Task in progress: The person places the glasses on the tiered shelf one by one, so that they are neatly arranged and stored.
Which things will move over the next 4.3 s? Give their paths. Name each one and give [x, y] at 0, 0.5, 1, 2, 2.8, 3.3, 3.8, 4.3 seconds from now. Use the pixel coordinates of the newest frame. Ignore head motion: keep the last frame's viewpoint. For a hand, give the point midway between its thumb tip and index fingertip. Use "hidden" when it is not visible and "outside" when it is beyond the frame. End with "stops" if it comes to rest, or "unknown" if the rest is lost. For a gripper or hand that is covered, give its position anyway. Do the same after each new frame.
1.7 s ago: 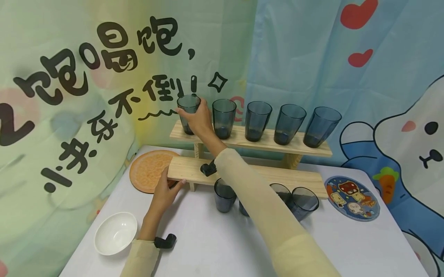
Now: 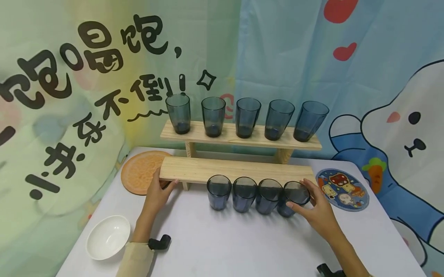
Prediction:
translucent blue glass: [293, 199] [293, 199] [294, 200] [316, 170] [308, 165] stops
right hand: [300, 187] [295, 190] [295, 190] [320, 160] [313, 155] [319, 154] [305, 173] [274, 185]

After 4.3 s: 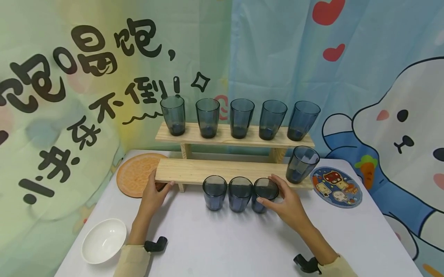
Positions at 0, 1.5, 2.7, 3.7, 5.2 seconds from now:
translucent blue glass: [264, 195] [264, 195] [269, 170] [265, 163] [265, 163]
right hand: [269, 184] [266, 186] [273, 161] [268, 152] [245, 185]

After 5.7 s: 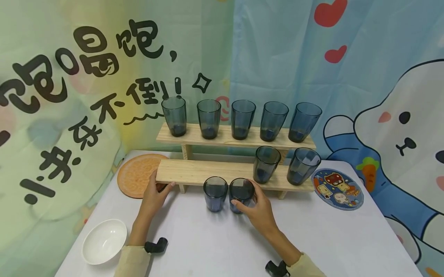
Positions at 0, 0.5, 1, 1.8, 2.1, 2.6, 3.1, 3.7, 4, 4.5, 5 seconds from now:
translucent blue glass: [241, 195] [241, 195] [244, 184] [233, 163] [231, 162] stops
right hand: [246, 187] [246, 187] [248, 176] [237, 153] [235, 151] [234, 150] [233, 151] [236, 157] [239, 166] [229, 183] [220, 184]

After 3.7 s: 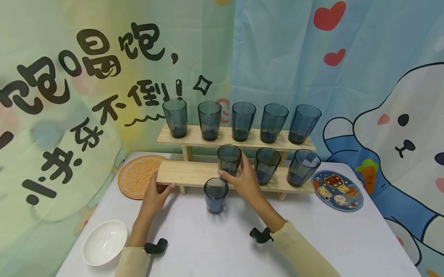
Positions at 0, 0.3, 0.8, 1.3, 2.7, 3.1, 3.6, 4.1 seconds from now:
translucent blue glass: [216, 195] [216, 195] [216, 195] [216, 195] [213, 192] [200, 176] [189, 162] [188, 161]
right hand: [236, 158] [240, 167] [229, 184] [220, 185] [217, 184] [204, 169] [193, 153] [192, 150]

